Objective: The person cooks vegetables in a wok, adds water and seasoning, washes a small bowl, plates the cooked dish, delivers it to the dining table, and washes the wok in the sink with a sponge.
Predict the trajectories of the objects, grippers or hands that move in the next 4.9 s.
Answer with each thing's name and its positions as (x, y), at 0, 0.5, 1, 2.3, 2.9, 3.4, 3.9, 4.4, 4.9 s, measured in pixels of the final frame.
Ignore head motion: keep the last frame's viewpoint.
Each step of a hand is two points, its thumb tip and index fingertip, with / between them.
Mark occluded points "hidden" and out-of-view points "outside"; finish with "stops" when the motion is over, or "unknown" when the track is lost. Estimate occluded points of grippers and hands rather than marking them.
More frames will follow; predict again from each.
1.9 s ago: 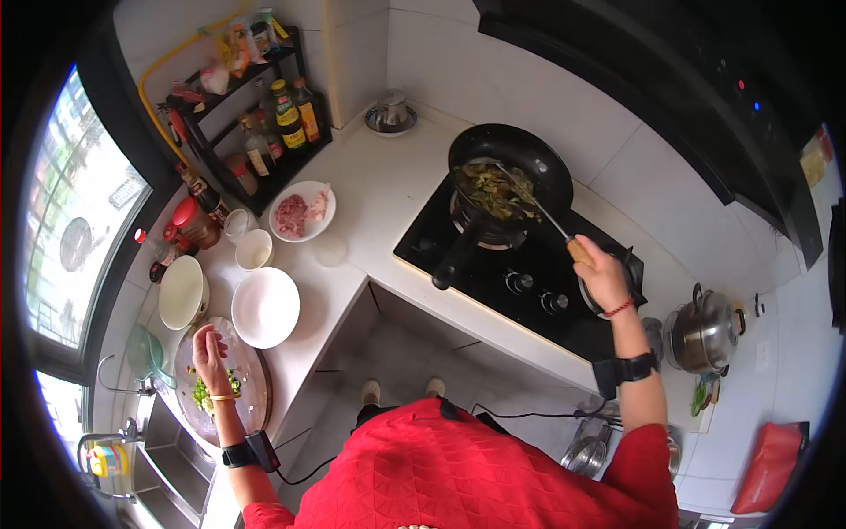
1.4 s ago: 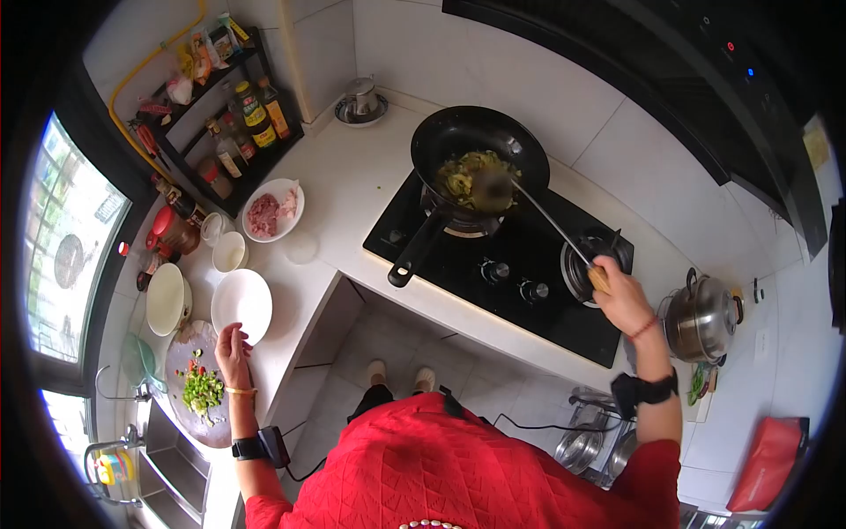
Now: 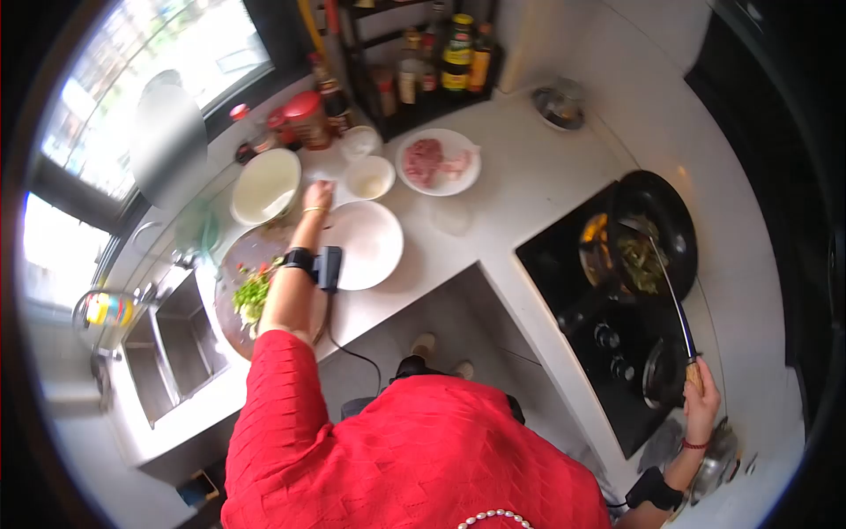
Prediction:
metal ladle with wooden handle: (673, 298) (697, 307) (685, 299) hidden hidden hidden hidden hidden hidden
small white bowl: (370, 177) (370, 177) (370, 177) (212, 456) (167, 492) (143, 453) (130, 391) (127, 363) (125, 362)
tan loofah sponge: hidden hidden hidden hidden (179, 384) (179, 384) (179, 384) (178, 382) (149, 372)
left hand: (330, 182)/(326, 184) (344, 174)/(349, 180) (347, 181)/(350, 182) (204, 441)/(219, 424) (173, 487)/(177, 477) (150, 451)/(156, 442) (137, 392)/(147, 389) (134, 365)/(145, 363) (133, 366)/(141, 364)
right hand: (689, 383)/(696, 357) (691, 387)/(698, 373) (670, 354)/(682, 340) (558, 436)/(572, 424) (214, 422)/(203, 408) (154, 350)/(138, 338) (159, 307)/(147, 292) (178, 385)/(181, 380) (152, 365)/(155, 364)

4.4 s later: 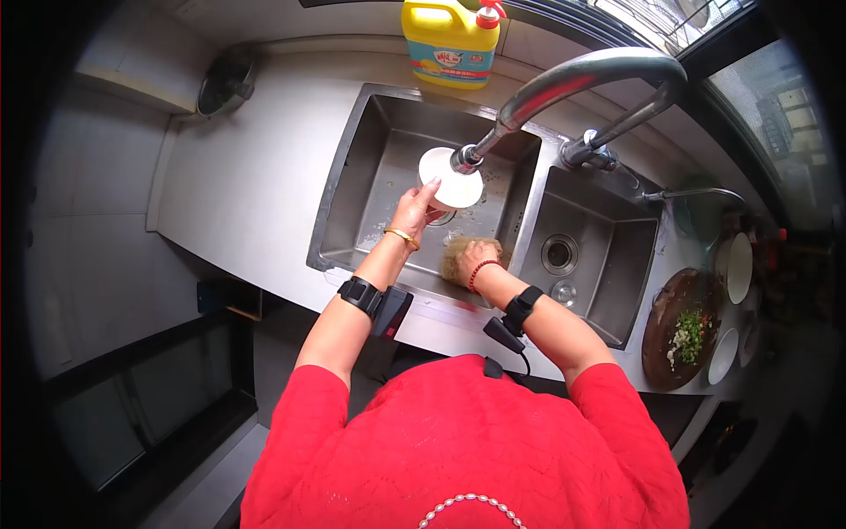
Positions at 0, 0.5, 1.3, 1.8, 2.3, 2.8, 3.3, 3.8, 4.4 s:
small white bowl: (451, 179) (436, 170) (457, 176) (452, 179) (460, 172) (473, 192) (443, 187) (460, 179) (460, 176)
tan loofah sponge: (463, 261) (471, 232) (544, 275) stops
left hand: (432, 180)/(436, 187) (416, 174)/(423, 178) (436, 177)/(445, 176) (430, 174)/(445, 174) (462, 180)/(467, 178) (451, 188)/(453, 186) (416, 192)/(411, 171) (466, 217)/(468, 191) (450, 174)/(462, 174)
right hand: (466, 268)/(468, 260) (502, 236)/(502, 234) (552, 237)/(554, 227) (535, 222)/(534, 218) (469, 187)/(493, 157) (489, 203)/(488, 186) (438, 198)/(438, 193) (481, 165)/(477, 165) (476, 142)/(460, 146)

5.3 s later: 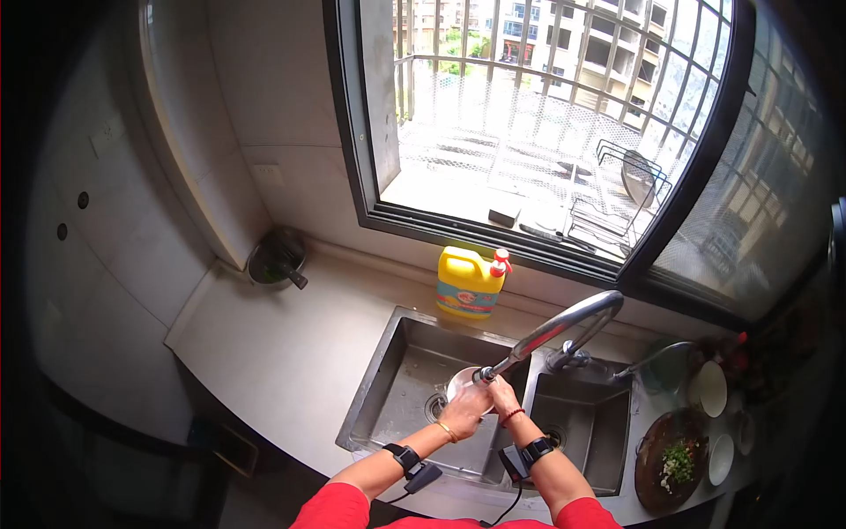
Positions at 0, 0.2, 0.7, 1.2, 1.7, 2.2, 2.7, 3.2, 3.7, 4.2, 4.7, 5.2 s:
small white bowl: (469, 390) (469, 400) (470, 400) (456, 381) (408, 381) (405, 394) (486, 459) outside hidden (732, 522) (750, 506) (753, 503)
left hand: (480, 413)/(491, 396) (468, 417)/(477, 396) (462, 382)/(454, 382) (439, 381)/(442, 360) (387, 382)/(396, 361) (381, 392)/(396, 377) (463, 450)/(489, 443) outside unknown
right hand: (485, 377)/(480, 372) (484, 387)/(478, 381) (487, 382)/(485, 375) (465, 387)/(459, 386) (590, 371)/(606, 358) (573, 390)/(591, 373) (562, 495)/(571, 480) outside unknown

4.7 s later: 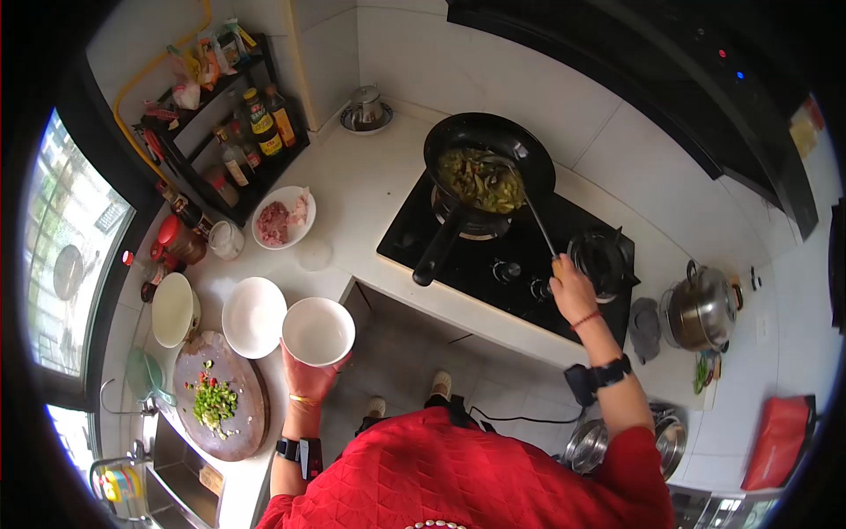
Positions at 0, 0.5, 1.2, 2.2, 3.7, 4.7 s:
metal ladle with wooden handle: (534, 214) (575, 201) (554, 187) (534, 185) (504, 227) (504, 227)
small white bowl: (319, 332) (353, 290) (322, 276) (322, 275) (313, 278) (287, 312)
left hand: (283, 333)/(313, 312) (317, 295)/(350, 274) (287, 280)/(319, 261) (287, 277)/(319, 262) (279, 280)/(311, 264) (254, 324)/(280, 299)
right hand: (552, 280)/(562, 254) (634, 256)/(630, 232) (625, 232)/(616, 205) (574, 232)/(573, 208) (531, 274)/(529, 264) (516, 269)/(532, 264)

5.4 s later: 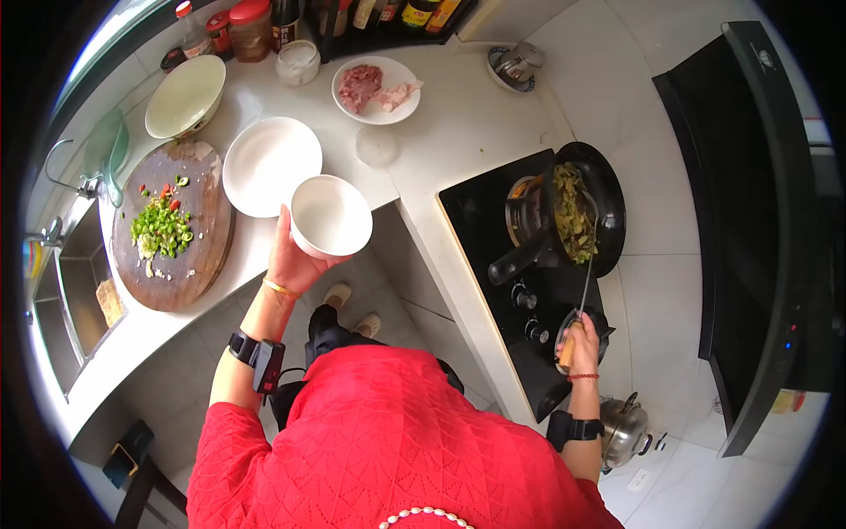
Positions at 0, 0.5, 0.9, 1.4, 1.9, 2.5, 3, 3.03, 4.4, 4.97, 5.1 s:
metal ladle with wooden handle: (588, 271) (594, 306) (620, 256) (642, 302) (620, 293) (606, 273) (569, 269) (569, 269) (589, 310) (593, 305) (588, 301)
small white bowl: (330, 217) (377, 200) (374, 211) (384, 209) (412, 213) (417, 215) (412, 215) (414, 215) (412, 195) (333, 144) (252, 133)
left hand: (280, 203)/(330, 195) (334, 174)/(383, 177) (332, 188)/(378, 190) (346, 181)/(390, 189) (378, 179)/(418, 192) (384, 181)/(424, 196) (381, 182)/(419, 196) (381, 182)/(418, 195) (387, 164)/(415, 172) (298, 112)/(328, 114) (216, 110)/(246, 108)
right hand: (570, 326)/(578, 312) (602, 392)/(607, 369) (614, 307)/(619, 295) (651, 383)/(659, 364) (627, 375)/(628, 361) (592, 323)/(598, 312) (539, 309)/(541, 297) (535, 309)/(537, 297) (596, 396)/(597, 374) (596, 387)/(598, 366) (592, 377)/(595, 357)

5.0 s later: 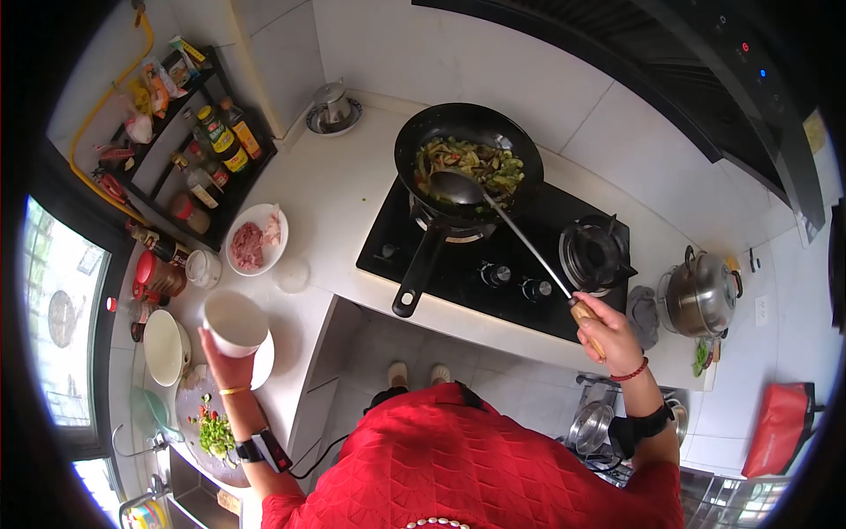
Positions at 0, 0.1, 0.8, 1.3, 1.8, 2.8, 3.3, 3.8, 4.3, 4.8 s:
metal ladle with wooden handle: (526, 245) (523, 242) (553, 223) (566, 235) (577, 212) (562, 216) (562, 222) (563, 224) stops
small white bowl: (235, 324) (199, 354) (124, 455) (122, 411) (124, 386) (126, 366) (340, 336) (415, 328) (402, 323) (392, 326)
left hand: (200, 330)/(219, 310) (170, 363)/(185, 343) (131, 445)/(111, 464) (129, 405)/(101, 406) (135, 381)/(105, 378) (138, 365)/(106, 357) (274, 312)/(331, 303) (390, 303)/(424, 298) (362, 290)/(405, 292) (344, 301)/(390, 297)
right hand: (583, 322)/(575, 297) (577, 312)/(569, 288) (621, 283)/(616, 260) (631, 293)/(622, 272) (624, 281)/(622, 258) (606, 283)/(607, 261) (610, 291)/(608, 270) (610, 291)/(608, 271) (608, 291)/(606, 272) (607, 296)/(605, 277)

